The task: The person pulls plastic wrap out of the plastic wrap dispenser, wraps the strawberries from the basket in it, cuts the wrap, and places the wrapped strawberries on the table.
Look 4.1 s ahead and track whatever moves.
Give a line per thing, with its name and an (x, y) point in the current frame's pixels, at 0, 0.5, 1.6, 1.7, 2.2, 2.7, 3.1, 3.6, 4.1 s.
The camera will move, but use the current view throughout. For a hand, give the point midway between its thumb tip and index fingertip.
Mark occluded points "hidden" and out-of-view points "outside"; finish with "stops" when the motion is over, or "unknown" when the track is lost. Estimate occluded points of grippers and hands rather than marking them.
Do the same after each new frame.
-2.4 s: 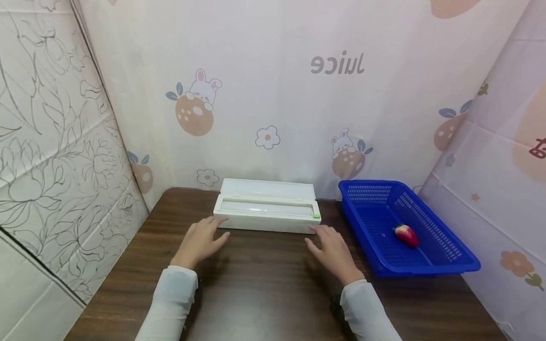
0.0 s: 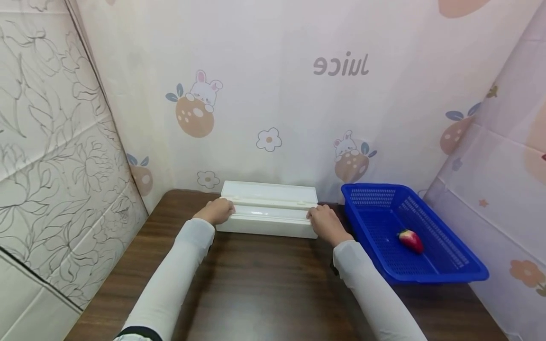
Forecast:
clear plastic wrap: (270, 214) (270, 213) (269, 213) (268, 213) (268, 211) (269, 208) (269, 206) stops
left hand: (240, 213) (241, 206) (235, 210) (235, 211) (235, 207) (234, 200) (234, 196) (233, 193) (233, 190)
right hand: (320, 218) (320, 215) (314, 220) (315, 220) (316, 212) (319, 205) (321, 201) (322, 198) (323, 195)

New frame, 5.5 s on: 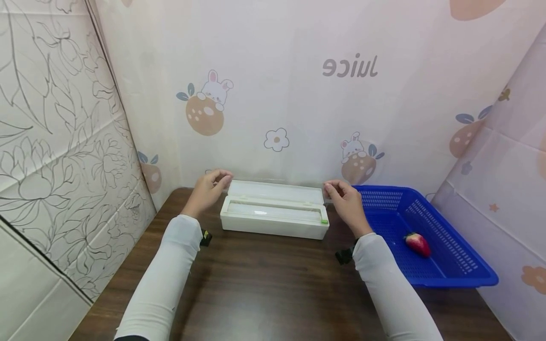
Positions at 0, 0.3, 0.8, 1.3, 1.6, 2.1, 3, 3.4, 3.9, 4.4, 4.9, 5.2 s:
clear plastic wrap: (276, 196) (277, 194) (277, 191) (276, 188) (277, 187) (278, 185) (278, 182) (278, 181) stops
left hand: (239, 176) (239, 174) (238, 168) (236, 164) (235, 161) (234, 158) (231, 151) (229, 149) (228, 148) (227, 145) stops
right hand: (334, 185) (336, 182) (337, 176) (339, 172) (341, 170) (343, 167) (348, 161) (351, 159) (353, 157) (355, 156) (358, 155) (360, 155)

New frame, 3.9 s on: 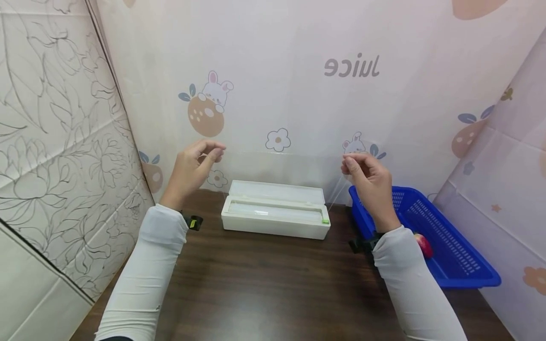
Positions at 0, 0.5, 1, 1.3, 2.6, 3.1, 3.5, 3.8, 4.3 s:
clear plastic wrap: (281, 181) (281, 179) (281, 179) (282, 178) (282, 189) (280, 202) (280, 217) (278, 232) (275, 255)
left hand: (229, 149) (228, 146) (228, 144) (227, 144) (221, 162) (214, 189) (208, 215) (210, 231) (220, 273)
right hand: (356, 158) (359, 156) (362, 156) (364, 155) (372, 171) (373, 196) (372, 224) (365, 246) (345, 278)

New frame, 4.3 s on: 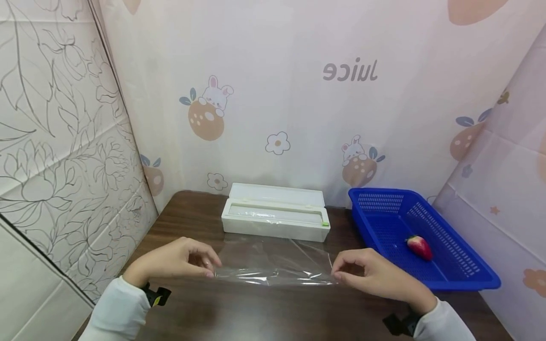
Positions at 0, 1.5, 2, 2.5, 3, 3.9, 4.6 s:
clear plastic wrap: (276, 256) (270, 274) (269, 280) stops
left hand: (221, 274) (219, 316) (235, 291) (246, 269) (252, 258) (242, 250) (227, 247)
right hand: (345, 279) (327, 339) (325, 321) (330, 297) (351, 252) (396, 215) (415, 219)

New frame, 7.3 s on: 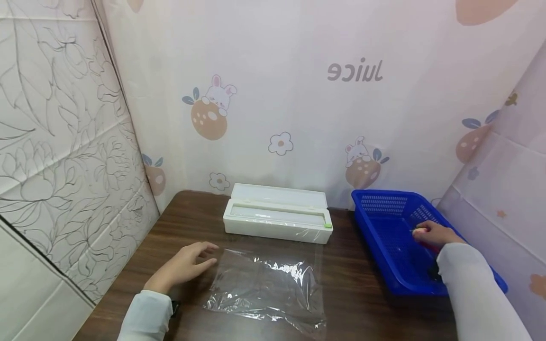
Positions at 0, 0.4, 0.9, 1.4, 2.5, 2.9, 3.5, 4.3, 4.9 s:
red strawberry: (421, 235) (417, 224) (407, 217) (395, 215) (357, 224) (340, 231) (314, 246) (290, 266) (276, 285)
left hand: (224, 256) (227, 258) (228, 258) (231, 259) (239, 261) (242, 263) (246, 262) (257, 269) (261, 280)
right hand: (428, 232) (424, 224) (411, 216) (396, 213) (357, 224) (341, 232) (313, 247) (293, 269) (281, 289)

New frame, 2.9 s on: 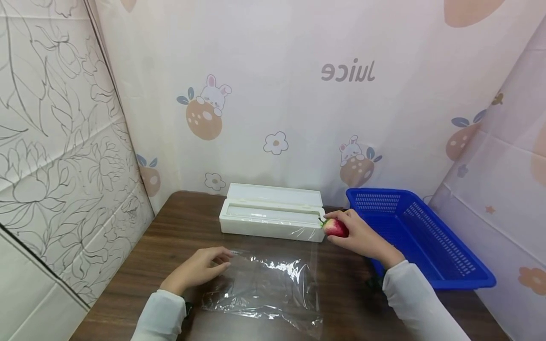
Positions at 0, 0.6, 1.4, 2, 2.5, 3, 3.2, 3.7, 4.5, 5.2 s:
red strawberry: (335, 228) (309, 244) (286, 264) (273, 283) (267, 291) (267, 294) stops
left hand: (238, 262) (242, 262) (253, 268) (258, 279) (262, 290) (267, 295) (268, 295) (254, 292) (245, 314) (249, 303)
right hand: (336, 229) (309, 245) (289, 267) (277, 287) (272, 298) (271, 300) (272, 301) (287, 300) (299, 322) (293, 301)

